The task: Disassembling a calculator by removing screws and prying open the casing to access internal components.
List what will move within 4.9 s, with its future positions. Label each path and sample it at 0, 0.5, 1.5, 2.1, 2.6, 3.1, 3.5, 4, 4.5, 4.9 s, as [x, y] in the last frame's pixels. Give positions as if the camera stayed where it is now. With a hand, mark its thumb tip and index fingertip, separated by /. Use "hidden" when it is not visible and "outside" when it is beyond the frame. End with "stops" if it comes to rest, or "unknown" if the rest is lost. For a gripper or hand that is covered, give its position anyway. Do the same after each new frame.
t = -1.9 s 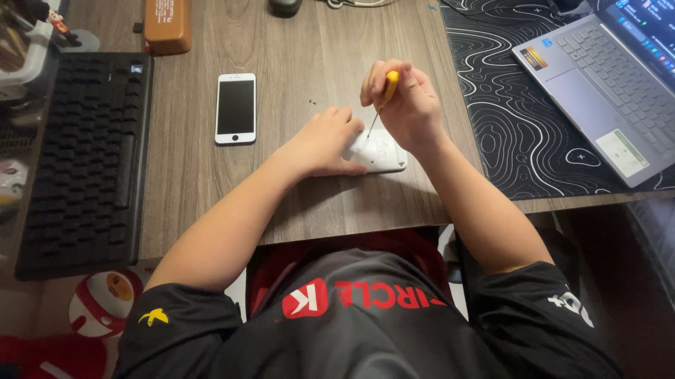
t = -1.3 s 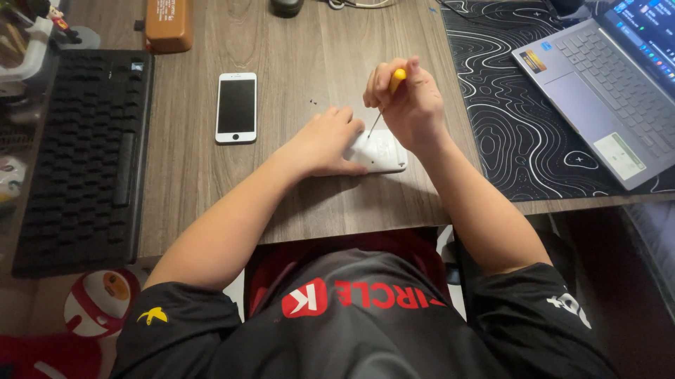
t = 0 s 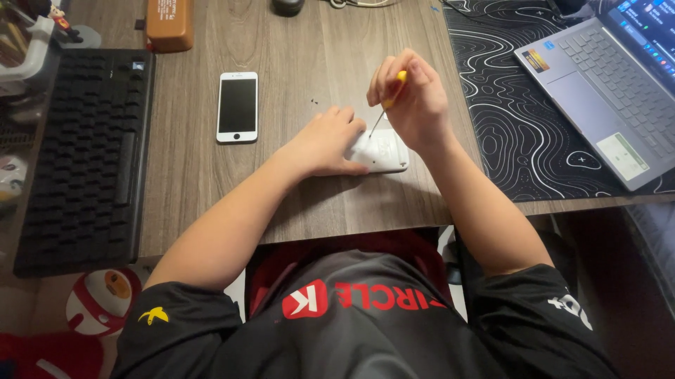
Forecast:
yellow-handled screwdriver: [389, 102] [390, 102] [393, 99] [424, 82] [422, 83] [419, 81] [410, 95] [399, 105] stops
white calculator: [362, 154] [362, 154] [364, 153] [359, 152] [359, 152] [359, 152] [361, 152] [356, 140] stops
tiny black screw: [373, 161] [373, 161] [373, 161] [373, 161] [373, 161] [373, 161] [373, 161] [373, 161] [371, 148] [371, 147]
left hand: [367, 172]/[358, 138] [367, 172]/[358, 137] [371, 131]/[365, 135] [356, 117]/[345, 110] [314, 97]/[310, 103] [321, 100]/[319, 95] [356, 180]/[358, 127] [351, 165]/[347, 125] stops
right hand: [409, 62]/[393, 86] [406, 65]/[397, 83] [418, 64]/[400, 71] [466, 43]/[443, 45] [459, 45]/[437, 45] [454, 42]/[440, 52] [437, 46]/[426, 68] [415, 63]/[412, 82] [404, 72]/[404, 91] [405, 71]/[405, 89]

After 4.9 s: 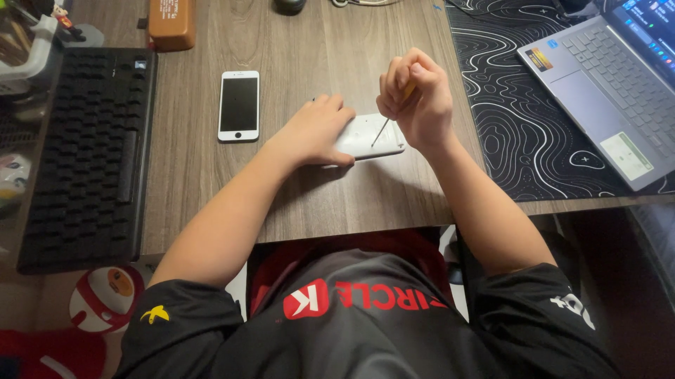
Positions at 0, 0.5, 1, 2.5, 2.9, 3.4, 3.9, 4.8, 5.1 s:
yellow-handled screwdriver: [397, 105] [389, 112] stops
left hand: [352, 164]/[348, 123] [352, 165]/[349, 124] [352, 163]/[350, 118] [353, 162]/[351, 120] [353, 162]/[352, 119] [353, 162]/[353, 118] [354, 162]/[352, 119] [374, 149]/[369, 146] [372, 150]/[367, 146]
right hand: [407, 69]/[407, 88] [395, 76]/[380, 93] [402, 85]/[397, 113] [406, 83]/[380, 97] [407, 84]/[384, 96] [412, 79]/[385, 105] [426, 77]/[390, 111] [429, 78]/[387, 107] [413, 81]/[384, 94]

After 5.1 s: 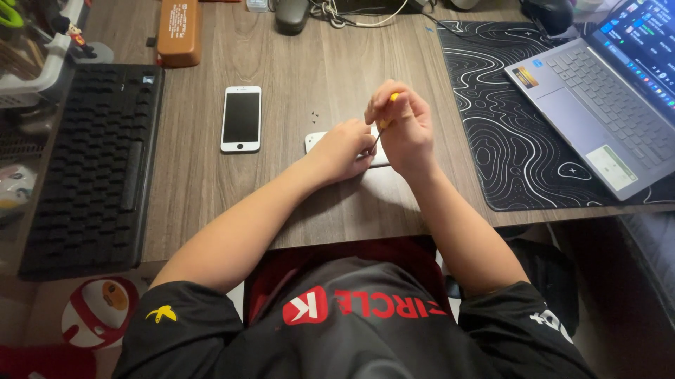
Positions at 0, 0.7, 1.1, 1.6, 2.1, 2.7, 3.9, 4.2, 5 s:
yellow-handled screwdriver: [383, 125] [382, 127] [382, 127] [385, 126] [428, 115] [442, 112] [428, 119] [434, 120] [413, 108]
white calculator: [353, 149] [353, 150] [353, 150] [353, 150] [352, 150] [352, 151] [351, 156] [352, 160] [339, 161]
left hand: [369, 160]/[364, 157] [369, 159]/[365, 157] [369, 160]/[367, 156] [370, 160]/[365, 157] [369, 157]/[365, 153] [293, 95]/[290, 103] [350, 173]/[370, 163] [364, 185]/[375, 157] [351, 186]/[349, 141]
right hand: [405, 94]/[379, 106] [399, 99]/[386, 104] [400, 100]/[386, 105] [408, 94]/[388, 110] [487, 76]/[456, 96] [502, 69]/[468, 90] [462, 71]/[450, 69] [460, 70]/[448, 69] [436, 73]/[430, 72]

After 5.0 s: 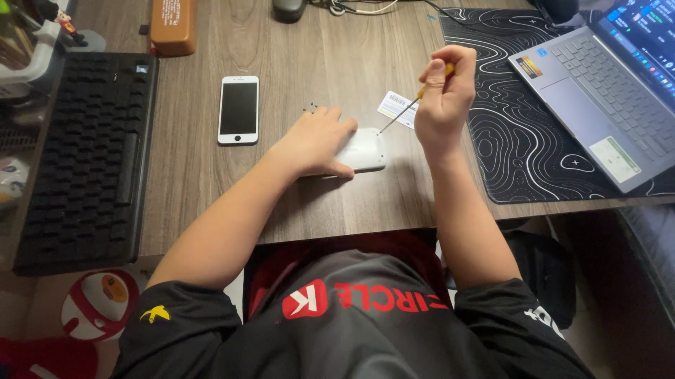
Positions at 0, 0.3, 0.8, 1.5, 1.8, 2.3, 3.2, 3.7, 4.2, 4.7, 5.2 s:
yellow-handled screwdriver: [417, 98] [414, 98] [409, 99] [402, 103] [398, 103] [396, 102] [394, 103] [396, 105] [398, 103] stops
right hand: [440, 61]/[434, 61] [432, 60]/[427, 61] [418, 65]/[416, 70] [406, 72]/[402, 70] [400, 76]/[391, 79] [423, 67]/[394, 82] [418, 69]/[386, 89] [429, 67]/[389, 89] [414, 71]/[404, 76] [424, 65]/[398, 85] [434, 63]/[399, 81]

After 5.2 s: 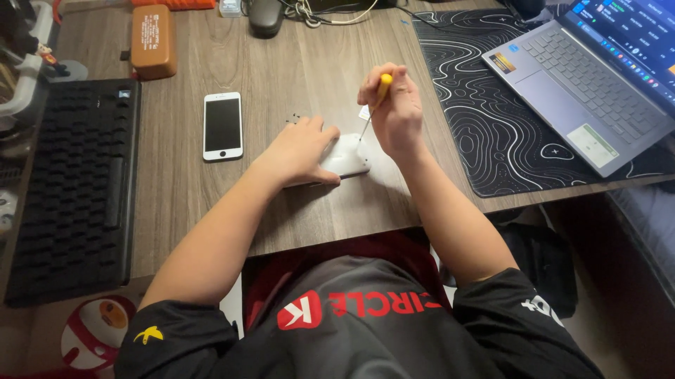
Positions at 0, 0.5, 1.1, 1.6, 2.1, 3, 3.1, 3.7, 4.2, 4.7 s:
yellow-handled screwdriver: [376, 105] [377, 107] [378, 105] [382, 105] [402, 103] [420, 95] [421, 95] [423, 97] [397, 108] [384, 117]
tiny black screw: [360, 140] [359, 140] [360, 140] hidden hidden hidden hidden hidden [291, 119] [291, 119]
left hand: [338, 184]/[333, 140] [338, 184]/[332, 141] [338, 185]/[333, 141] [360, 142]/[359, 136] [358, 144]/[356, 144] [358, 139]/[353, 136] [356, 135]/[350, 132] [287, 113]/[283, 127] [370, 189]/[370, 141] [368, 179]/[362, 144]
right hand: [402, 67]/[372, 87] [415, 69]/[373, 82] [399, 70]/[387, 78] [415, 63]/[384, 88] [450, 54]/[415, 74] [472, 50]/[438, 64] [474, 51]/[439, 62] [471, 50]/[438, 65] [421, 57]/[410, 82] [399, 71]/[393, 94]

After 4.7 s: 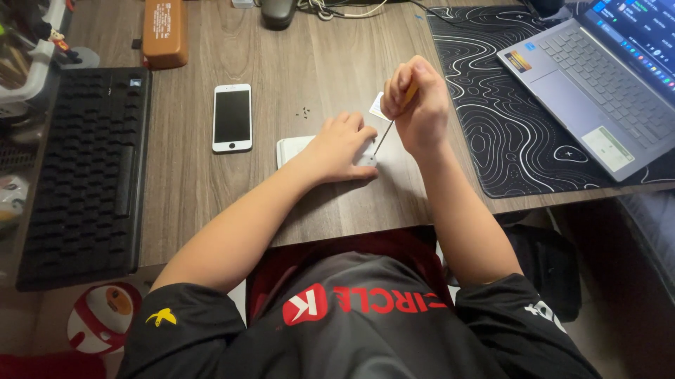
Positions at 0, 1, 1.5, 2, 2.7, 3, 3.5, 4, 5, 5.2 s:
yellow-handled screwdriver: [398, 113] [394, 115] [385, 121] [383, 119] [385, 121] stops
right hand: [415, 66]/[407, 89] [409, 69]/[403, 94] [393, 79]/[384, 104] [400, 83]/[381, 102] [406, 79]/[383, 105] [403, 83]/[383, 109] [402, 85]/[381, 111] [406, 81]/[382, 114] [412, 78]/[383, 114] [402, 89]/[385, 103]

